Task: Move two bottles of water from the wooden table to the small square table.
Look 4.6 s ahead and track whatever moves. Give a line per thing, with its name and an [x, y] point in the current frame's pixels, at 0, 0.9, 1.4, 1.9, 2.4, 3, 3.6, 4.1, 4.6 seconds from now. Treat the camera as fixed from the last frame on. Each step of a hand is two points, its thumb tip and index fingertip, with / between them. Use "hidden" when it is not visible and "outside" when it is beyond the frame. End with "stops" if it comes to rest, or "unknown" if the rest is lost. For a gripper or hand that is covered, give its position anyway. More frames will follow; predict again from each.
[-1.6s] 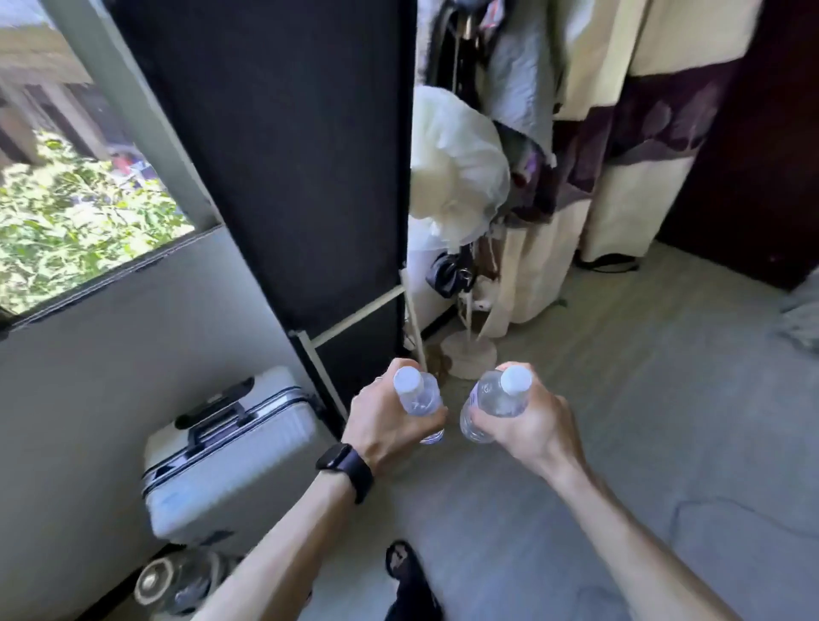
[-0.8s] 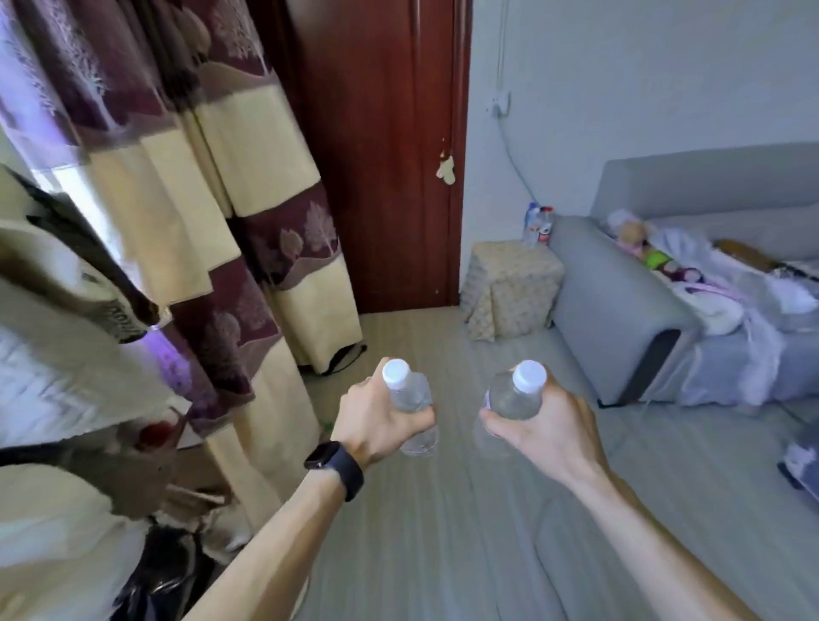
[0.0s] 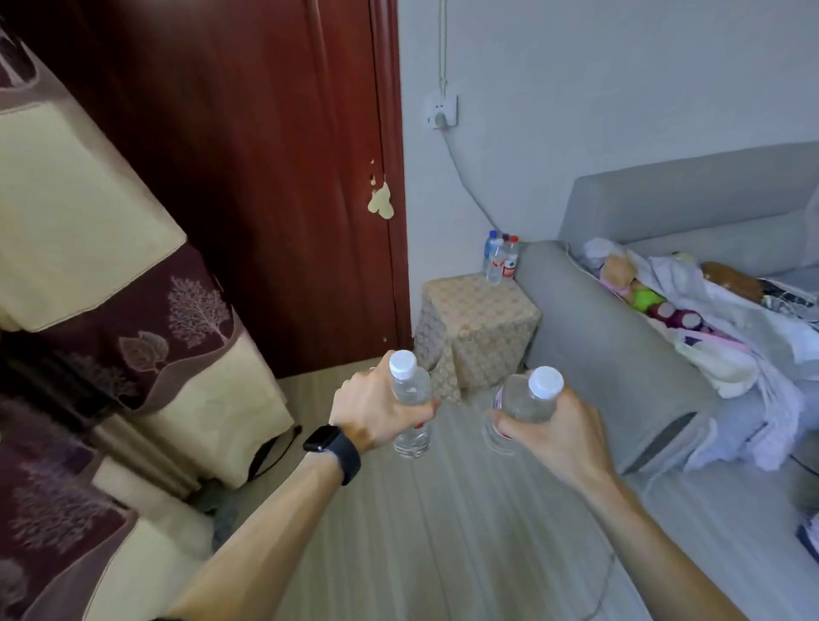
small clear water bottle with white cap and red label: [411, 403] [523, 254] [520, 238] [517, 251] [512, 262] [510, 263] [504, 257] [504, 260] [507, 243]
small clear water bottle with white cap and red label: [521, 407] [572, 250] [558, 239] [538, 251] [528, 264] [527, 265] [518, 257] [518, 255] [520, 236]
left hand: [440, 402]/[409, 378] [541, 244]/[520, 253] [533, 235]/[516, 240] [527, 254]/[514, 254] [522, 266]/[503, 264] [517, 265]/[504, 272] [515, 263]/[494, 261] [512, 265]/[496, 264] [507, 247]/[492, 246]
right hand: [497, 417]/[526, 408] [561, 246]/[575, 242] [549, 243]/[556, 235] [533, 253]/[533, 249] [524, 266]/[524, 261] [523, 265]/[525, 268] [514, 256]/[516, 258] [515, 254]/[515, 255] [525, 240]/[524, 240]

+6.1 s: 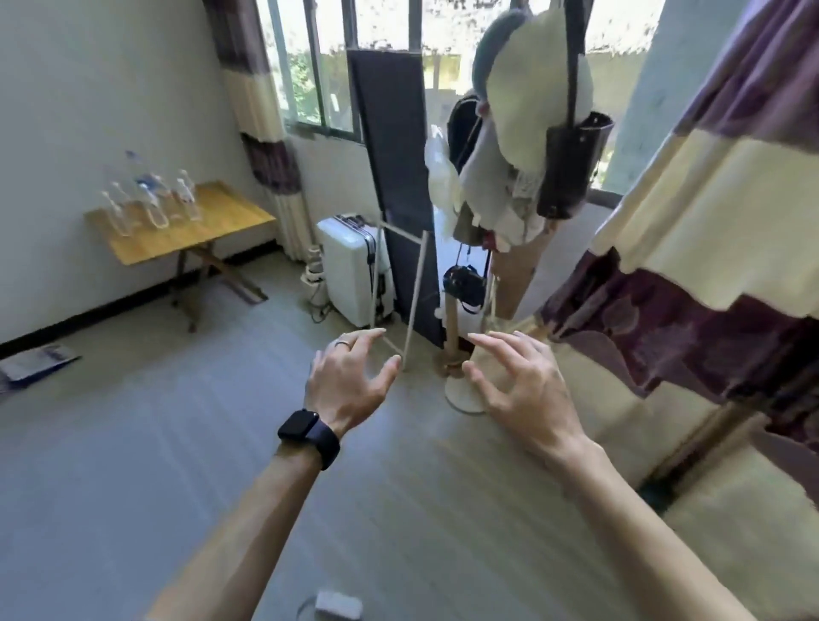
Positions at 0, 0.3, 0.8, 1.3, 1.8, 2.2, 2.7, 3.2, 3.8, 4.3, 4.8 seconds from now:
left hand: [395, 358]/[381, 333] [316, 242]/[304, 225] [215, 167]/[198, 161] [149, 146]/[135, 140] [132, 148]/[123, 147] [119, 155]/[112, 152] [122, 162]/[118, 161] [141, 176]/[136, 176] [152, 186]/[142, 189] [153, 194]/[150, 195] [157, 200]/[146, 197]
right hand: [469, 364]/[471, 338] [381, 230]/[383, 208] [290, 135]/[284, 116] [210, 131]/[206, 116] [180, 132]/[179, 123] [159, 139]/[159, 131] [151, 147]/[153, 142] [166, 165]/[172, 162] [173, 183]/[182, 184] [169, 187]/[174, 189] [163, 191]/[171, 188]

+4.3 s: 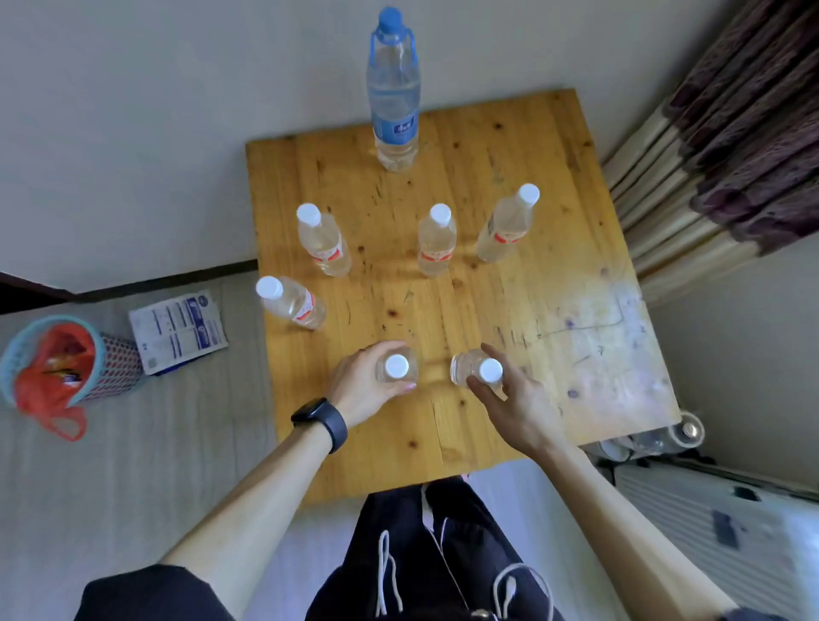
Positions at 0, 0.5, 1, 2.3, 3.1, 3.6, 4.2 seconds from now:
small clear water bottle with white cap and red label: [398, 366] [399, 401] [399, 398] outside hidden hidden hidden
small clear water bottle with white cap and red label: [475, 369] [466, 398] [465, 396] outside hidden hidden hidden
left hand: [416, 384]/[406, 344] [422, 424]/[393, 360] [427, 411]/[406, 380] outside unknown
right hand: [474, 377]/[484, 346] [453, 411]/[476, 358] [442, 406]/[463, 380] outside unknown

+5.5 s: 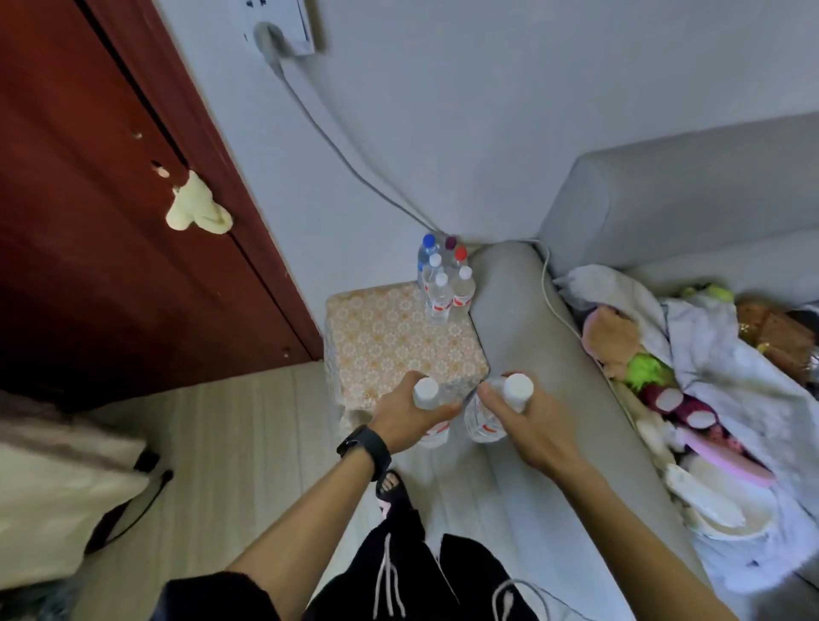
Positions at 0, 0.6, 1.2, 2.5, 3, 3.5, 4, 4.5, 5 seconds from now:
small clear water bottle with white cap and red label: [431, 412] [448, 319] [451, 312] [385, 275] [384, 259] [384, 257] [387, 255] [387, 255] hidden
small clear water bottle with white cap and red label: [496, 408] [496, 327] [477, 315] [407, 273] [401, 254] [402, 257] [408, 253] [408, 253] hidden
left hand: [461, 403]/[434, 389] [468, 324]/[447, 312] [466, 315]/[444, 304] [397, 280]/[375, 272] [399, 268]/[373, 256] [391, 265]/[380, 251] [392, 278]/[373, 259] [369, 320]/[351, 315] [230, 570]/[179, 603]
right hand: [481, 388]/[500, 385] [487, 323]/[496, 315] [465, 316]/[475, 307] [402, 270]/[410, 267] [400, 258]/[405, 242] [411, 256]/[409, 240] [420, 260]/[420, 252] [418, 279]/[411, 275] [234, 469]/[209, 473]

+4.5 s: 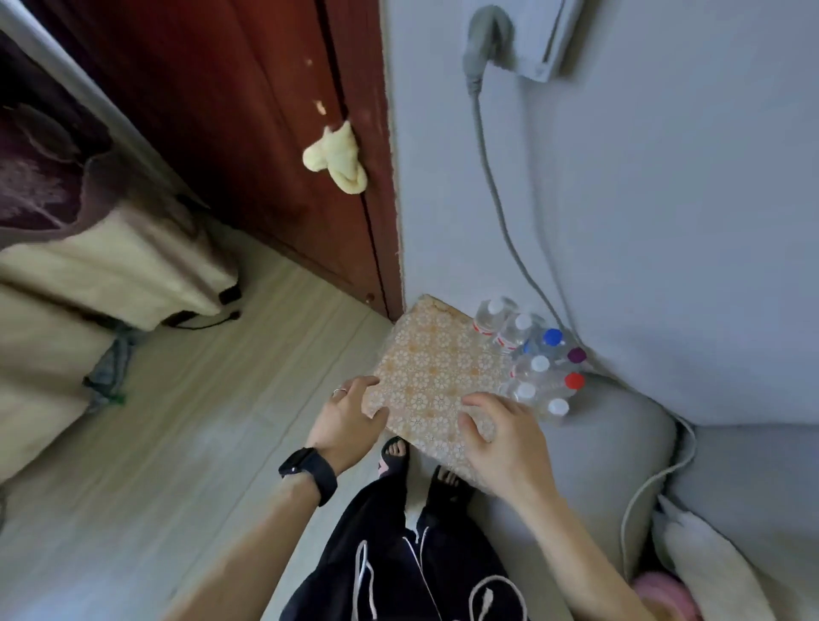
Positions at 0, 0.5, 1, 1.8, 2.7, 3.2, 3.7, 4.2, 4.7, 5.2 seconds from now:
left hand: [384, 404]/[378, 377] [38, 586]/outside unknown
right hand: [460, 417]/[460, 401] [70, 531]/[61, 506] unknown

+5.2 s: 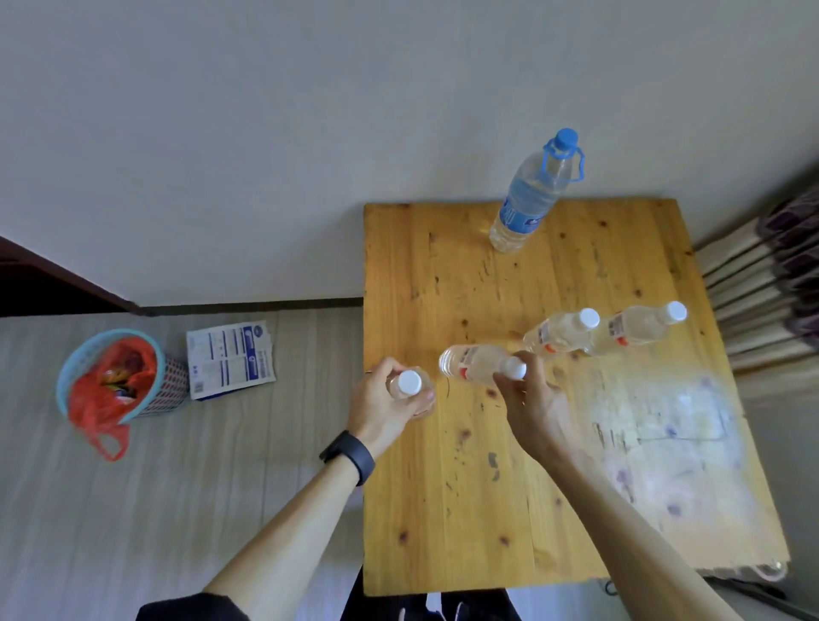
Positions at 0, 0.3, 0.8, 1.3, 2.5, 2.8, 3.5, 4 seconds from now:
small clear water bottle with white cap and red label: [412, 388] [433, 456] [428, 470] [435, 467] outside outside hidden hidden
small clear water bottle with white cap and red label: [480, 364] [490, 454] [487, 466] [489, 468] outside outside hidden hidden
left hand: [433, 393]/[408, 383] [458, 480]/[442, 460] [460, 491]/[453, 454] [468, 489]/[453, 446] outside outside unknown
right hand: [501, 376]/[512, 362] [505, 474]/[520, 458] [477, 488]/[499, 436] [476, 486]/[498, 442] outside outside unknown

